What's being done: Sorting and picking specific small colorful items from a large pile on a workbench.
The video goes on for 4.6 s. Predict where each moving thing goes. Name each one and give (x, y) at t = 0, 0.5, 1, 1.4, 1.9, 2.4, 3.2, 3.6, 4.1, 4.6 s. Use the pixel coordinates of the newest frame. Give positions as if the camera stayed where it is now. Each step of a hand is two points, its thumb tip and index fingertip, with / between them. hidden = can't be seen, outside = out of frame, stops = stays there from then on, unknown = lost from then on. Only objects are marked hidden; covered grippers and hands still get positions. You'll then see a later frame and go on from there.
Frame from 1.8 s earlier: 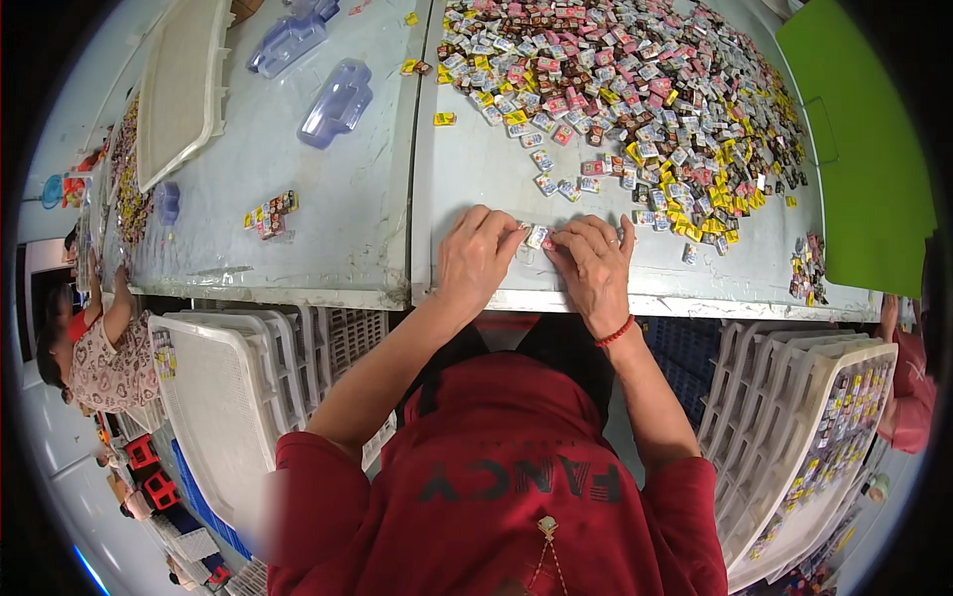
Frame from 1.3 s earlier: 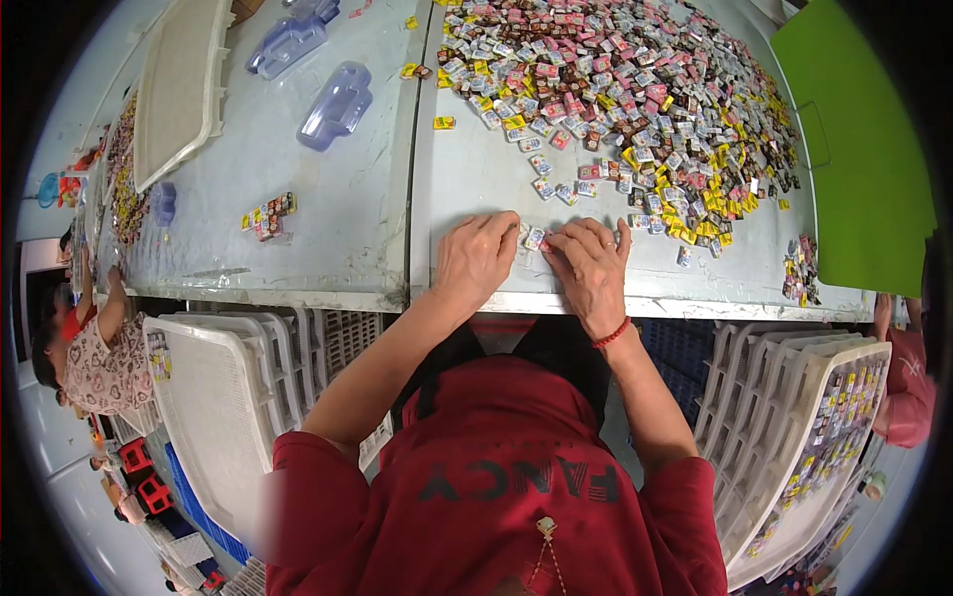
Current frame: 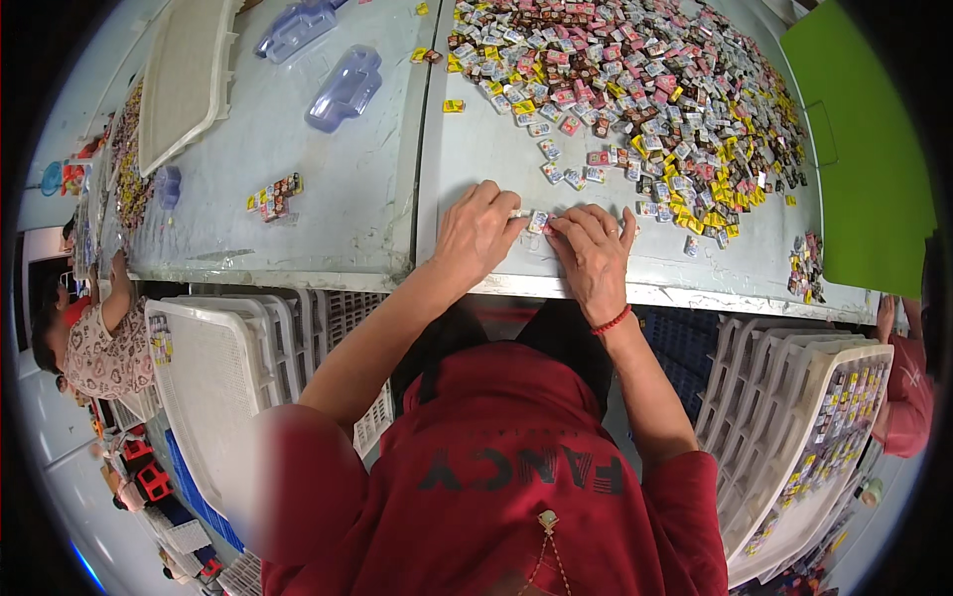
brown mini carton: hidden hidden hidden hidden hidden (500, 174) (539, 206) (558, 222) (553, 218) hidden
brown mini carton: hidden hidden hidden hidden hidden (607, 196) (632, 236) (585, 242) (599, 234) (613, 226)
left hand: (517, 223)/(513, 208) (510, 215)/(511, 208) (508, 138)/(505, 114) (528, 96)/(525, 60) (552, 77)/(560, 66) (496, 179)/(505, 162) (546, 242)/(549, 229) (545, 242)/(550, 227) (536, 237)/(547, 221) (619, 205)/(627, 191)
right hand: (554, 236)/(556, 220) (541, 231)/(542, 218) (557, 193)/(558, 176) (573, 88)/(575, 65) (593, 104)/(590, 88) (602, 213)/(602, 199) (628, 244)/(632, 222) (583, 249)/(581, 232) (568, 249)/(562, 233) (677, 227)/(685, 214)

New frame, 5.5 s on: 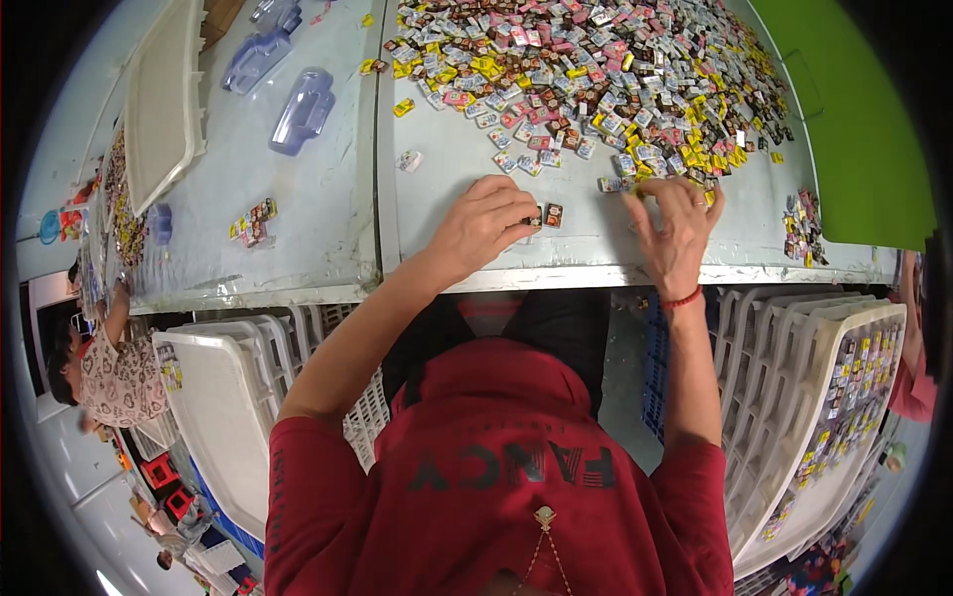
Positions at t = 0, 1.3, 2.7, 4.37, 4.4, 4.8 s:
yellow mini carton: (640, 191) (548, 196) stops
white and blue mini carton: hidden hidden hidden (497, 169) (480, 176) (500, 232)
left hand: (527, 232)/(530, 215) (536, 224)/(539, 203) (623, 235)/(630, 225) (507, 187)/(510, 168) (491, 194)/(492, 175) (493, 240)/(495, 226)
right hand: (628, 198)/(639, 189) (550, 215)/(551, 200) (661, 220)/(675, 202) (678, 140)/(680, 136) (675, 140)/(679, 136) (666, 141)/(675, 139)

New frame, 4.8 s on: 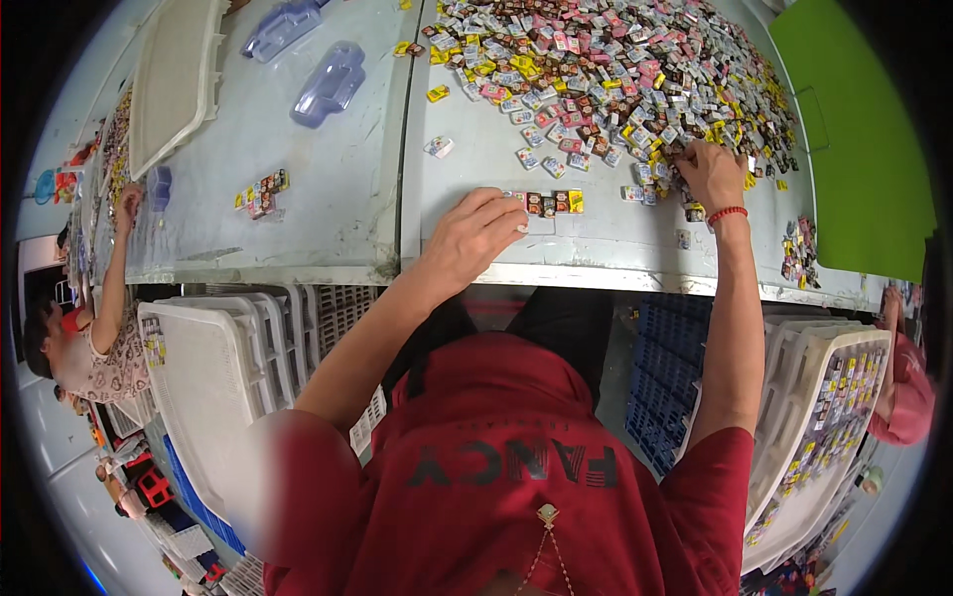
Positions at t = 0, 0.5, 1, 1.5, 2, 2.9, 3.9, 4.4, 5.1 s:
left hand: (514, 234)/(519, 220) (514, 240)/(518, 226) (514, 240)/(518, 225) (530, 238)/(540, 202) (530, 264)/(548, 206) (532, 256)/(533, 191) (538, 217)/(539, 183) (511, 153)/(511, 139) (491, 156)/(495, 144)
right hand: (682, 158)/(691, 157) (561, 226)/(563, 208) (541, 232)/(547, 227) (559, 247)/(558, 227) (688, 161)/(701, 156) (698, 155)/(708, 154) (635, 200)/(640, 180) (585, 189)/(588, 168) (749, 194)/(753, 190)

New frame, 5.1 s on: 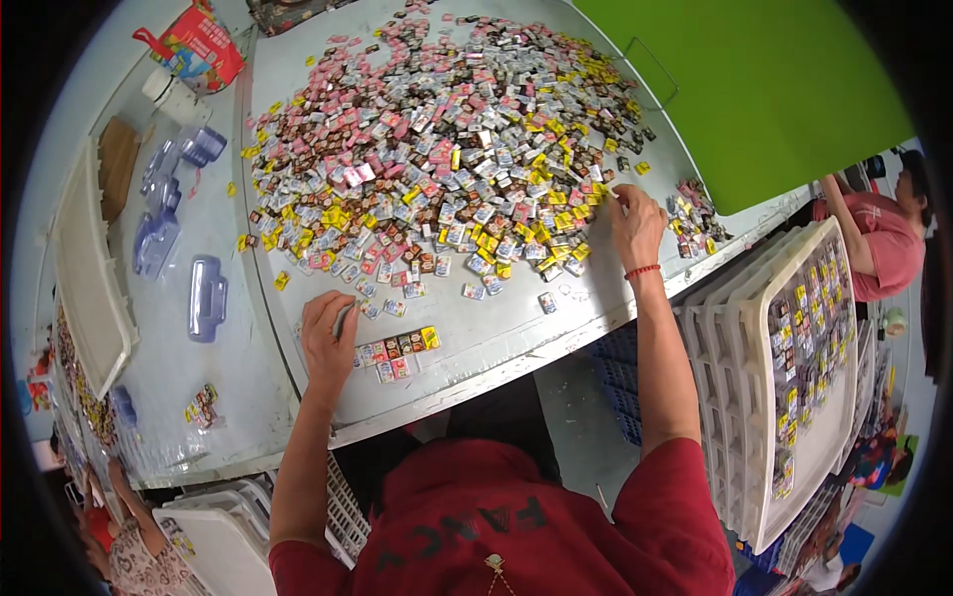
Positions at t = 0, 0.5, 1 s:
black mini carton: (612, 194) (622, 163) (544, 218)
left hand: (351, 311)/(348, 300) (348, 310)/(345, 299) (384, 359)/(366, 323)
right hand: (613, 199)/(615, 191) (621, 166)/(631, 162) (550, 232)/(562, 211)

